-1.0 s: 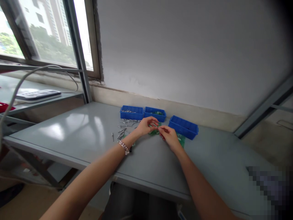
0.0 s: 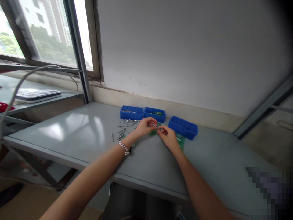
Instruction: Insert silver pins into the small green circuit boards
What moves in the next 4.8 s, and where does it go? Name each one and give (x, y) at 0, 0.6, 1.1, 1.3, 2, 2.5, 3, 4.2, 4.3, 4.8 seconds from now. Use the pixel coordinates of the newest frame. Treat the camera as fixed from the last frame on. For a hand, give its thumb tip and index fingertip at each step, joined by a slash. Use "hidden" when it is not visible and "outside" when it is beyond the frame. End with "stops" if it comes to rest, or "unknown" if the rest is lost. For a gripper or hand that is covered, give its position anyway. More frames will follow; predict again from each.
silver pin: (157, 126) (157, 127) (157, 126) (157, 126) (142, 112) (121, 109) (121, 109) (121, 108) (121, 108) hidden
left hand: (156, 128)/(156, 124) (157, 129)/(157, 124) (156, 128)/(157, 123) (156, 127)/(156, 122) (143, 113)/(141, 113) (122, 107)/(121, 110) (121, 108)/(121, 108) (122, 110)/(120, 107) (122, 110)/(121, 107) (120, 111)/(120, 105)

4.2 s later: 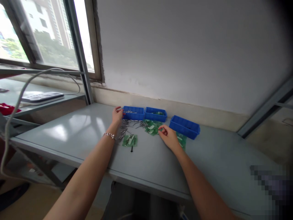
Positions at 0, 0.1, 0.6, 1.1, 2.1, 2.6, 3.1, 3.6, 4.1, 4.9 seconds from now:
silver pin: hidden hidden hidden hidden (139, 118) (155, 128) stops
left hand: (124, 110)/(122, 107) (123, 110)/(122, 107) (121, 111)/(121, 105) (130, 119)/(130, 116) (138, 119)/(138, 119) (154, 129)/(155, 129) (155, 128)/(157, 125) (155, 127)/(157, 124) (155, 128)/(157, 124) (157, 129)/(158, 126)

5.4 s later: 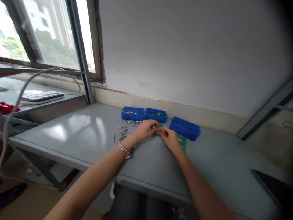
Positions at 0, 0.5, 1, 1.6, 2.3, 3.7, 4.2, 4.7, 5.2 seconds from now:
silver pin: (157, 129) (158, 128) (156, 127) (155, 126) (126, 109) (122, 110) (122, 110) hidden hidden
left hand: (156, 130)/(159, 127) (155, 129)/(158, 126) (156, 130)/(158, 128) (155, 129)/(157, 126) (128, 107)/(126, 109) (123, 111)/(122, 108) (123, 110)/(124, 109) (124, 112)/(124, 109) (123, 113)/(125, 111)
right hand: (159, 132)/(158, 132) (160, 132)/(158, 130) (232, 151)/(247, 153) (202, 130)/(203, 127) (172, 129)/(170, 128) (168, 130)/(165, 130) stops

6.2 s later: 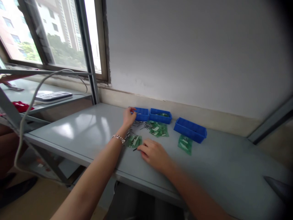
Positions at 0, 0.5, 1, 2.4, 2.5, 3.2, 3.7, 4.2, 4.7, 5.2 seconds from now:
black screw: (136, 150) (136, 148) (141, 148) (157, 130) (157, 130) (158, 130) (159, 130) (160, 130) (160, 130) (162, 129)
left hand: (134, 113)/(136, 110) (136, 115)/(139, 112) (140, 116)/(143, 115) (159, 134)/(159, 133) (158, 134)/(159, 132) (158, 131)/(159, 132) (159, 132)/(160, 132) (160, 132)/(160, 132) (158, 132)/(160, 132) (160, 130)/(161, 130)
right hand: (142, 152)/(138, 152) (143, 151)/(137, 148) (145, 148)/(143, 148) (161, 134)/(158, 129) (161, 134)/(158, 130) (161, 134)/(157, 132) (162, 133)/(158, 131) (163, 131)/(159, 131) (162, 131)/(159, 131) (165, 130)/(163, 130)

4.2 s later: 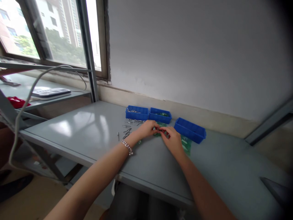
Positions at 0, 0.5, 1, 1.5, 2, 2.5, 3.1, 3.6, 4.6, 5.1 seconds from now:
black screw: (159, 130) (160, 130) (162, 129) (164, 130) (175, 124) (199, 129) (199, 131) hidden hidden hidden
left hand: (160, 132)/(160, 132) (158, 131)/(160, 132) (160, 130)/(161, 129) (161, 130)/(163, 129) (159, 125)/(159, 125) (145, 121)/(147, 119) (147, 127)/(149, 127) (144, 124)/(146, 123) (159, 124)/(158, 121) (161, 131)/(162, 131)
right hand: (163, 131)/(159, 130) (162, 131)/(159, 130) (165, 130)/(163, 129) (164, 131)/(163, 131) (175, 126)/(174, 125) (199, 130)/(199, 129) (198, 130)/(199, 130) (194, 127)/(192, 128) (164, 128)/(164, 131) (164, 130)/(164, 132)

